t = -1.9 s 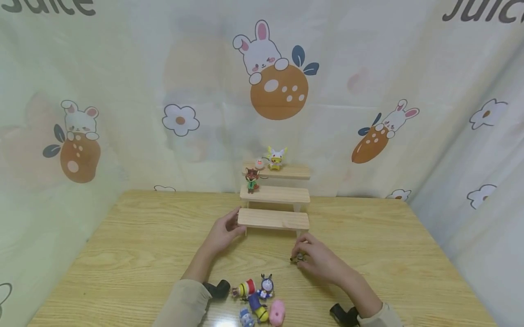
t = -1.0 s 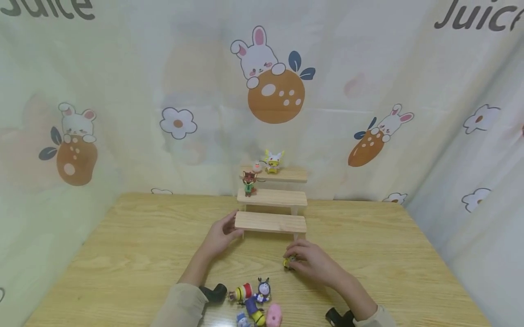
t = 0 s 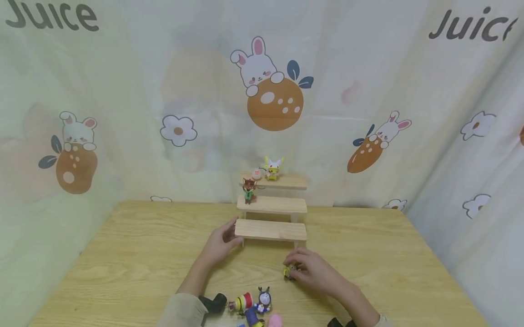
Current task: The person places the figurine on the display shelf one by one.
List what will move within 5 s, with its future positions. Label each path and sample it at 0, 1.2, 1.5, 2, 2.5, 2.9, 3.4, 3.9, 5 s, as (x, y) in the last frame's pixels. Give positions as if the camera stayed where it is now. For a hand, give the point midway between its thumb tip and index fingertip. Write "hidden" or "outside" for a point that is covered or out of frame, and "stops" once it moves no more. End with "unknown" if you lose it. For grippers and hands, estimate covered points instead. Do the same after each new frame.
small yellow and olive figurine: (289, 272) (302, 214) (301, 186) (291, 176) (288, 176) (287, 176) stops
right hand: (294, 266) (309, 212) (306, 185) (297, 174) stops

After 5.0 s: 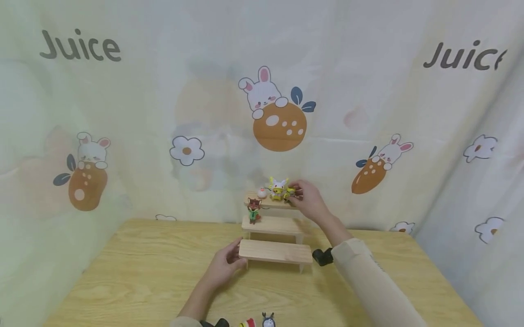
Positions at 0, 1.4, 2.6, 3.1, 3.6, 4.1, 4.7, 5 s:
dark purple and white Kuromi figurine: (269, 322) (269, 322) (269, 322) (270, 323) (270, 320) (271, 302) (272, 278) (278, 263)
right hand: (297, 192) (306, 187) (265, 303) (270, 319) (274, 316) (276, 296) (276, 274) (282, 260)

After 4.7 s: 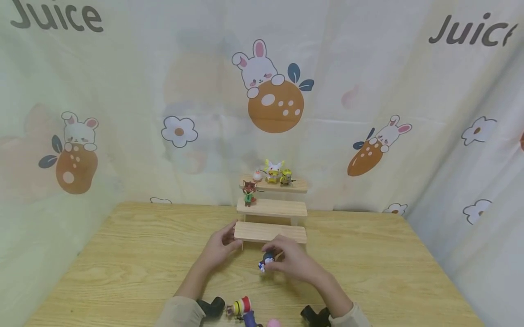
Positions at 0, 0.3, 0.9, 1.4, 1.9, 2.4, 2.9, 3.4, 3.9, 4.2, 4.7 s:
dark purple and white Kuromi figurine: (267, 261) (273, 246) (288, 231) (310, 192) (305, 179) (304, 178) (302, 178) stops
right hand: (272, 257) (278, 243) (293, 226) (313, 190) (310, 176) (308, 175) (306, 170) (307, 171) (307, 171) (315, 175) (270, 275)

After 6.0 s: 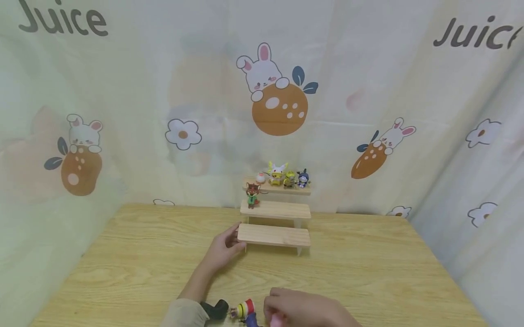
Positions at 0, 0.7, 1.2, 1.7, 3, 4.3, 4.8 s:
pink pig figurine: (278, 320) (274, 267) (287, 244) (289, 237) (273, 209) (268, 204) (267, 203)
right hand: (279, 318) (279, 263) (293, 241) (298, 234) (278, 207) (273, 200) (276, 223)

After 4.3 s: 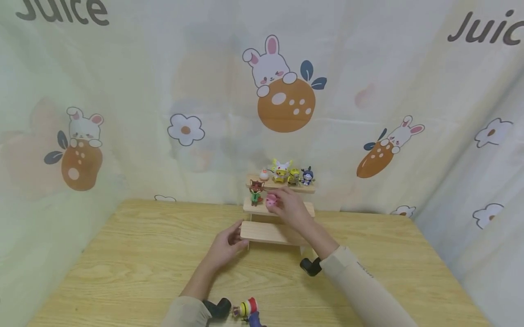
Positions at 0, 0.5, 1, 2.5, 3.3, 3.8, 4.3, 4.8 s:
minion figurine in blue outfit: (255, 321) (255, 321) (255, 321) (269, 323) (281, 267) (280, 264) (285, 257) (284, 262)
right hand: (276, 198) (280, 222) (266, 288) outside (288, 268) (285, 265) (288, 252) (289, 258)

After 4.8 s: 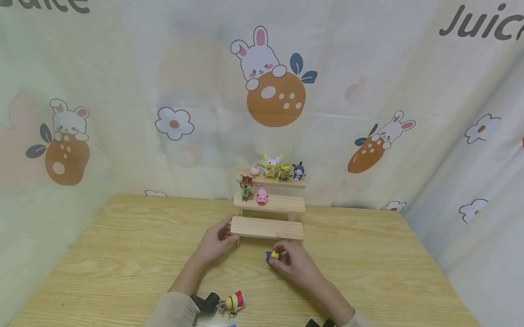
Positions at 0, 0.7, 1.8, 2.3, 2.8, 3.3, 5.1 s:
minion figurine in blue outfit: (273, 257) (274, 254) (280, 197) stops
right hand: (279, 254) (282, 247) (287, 190) stops

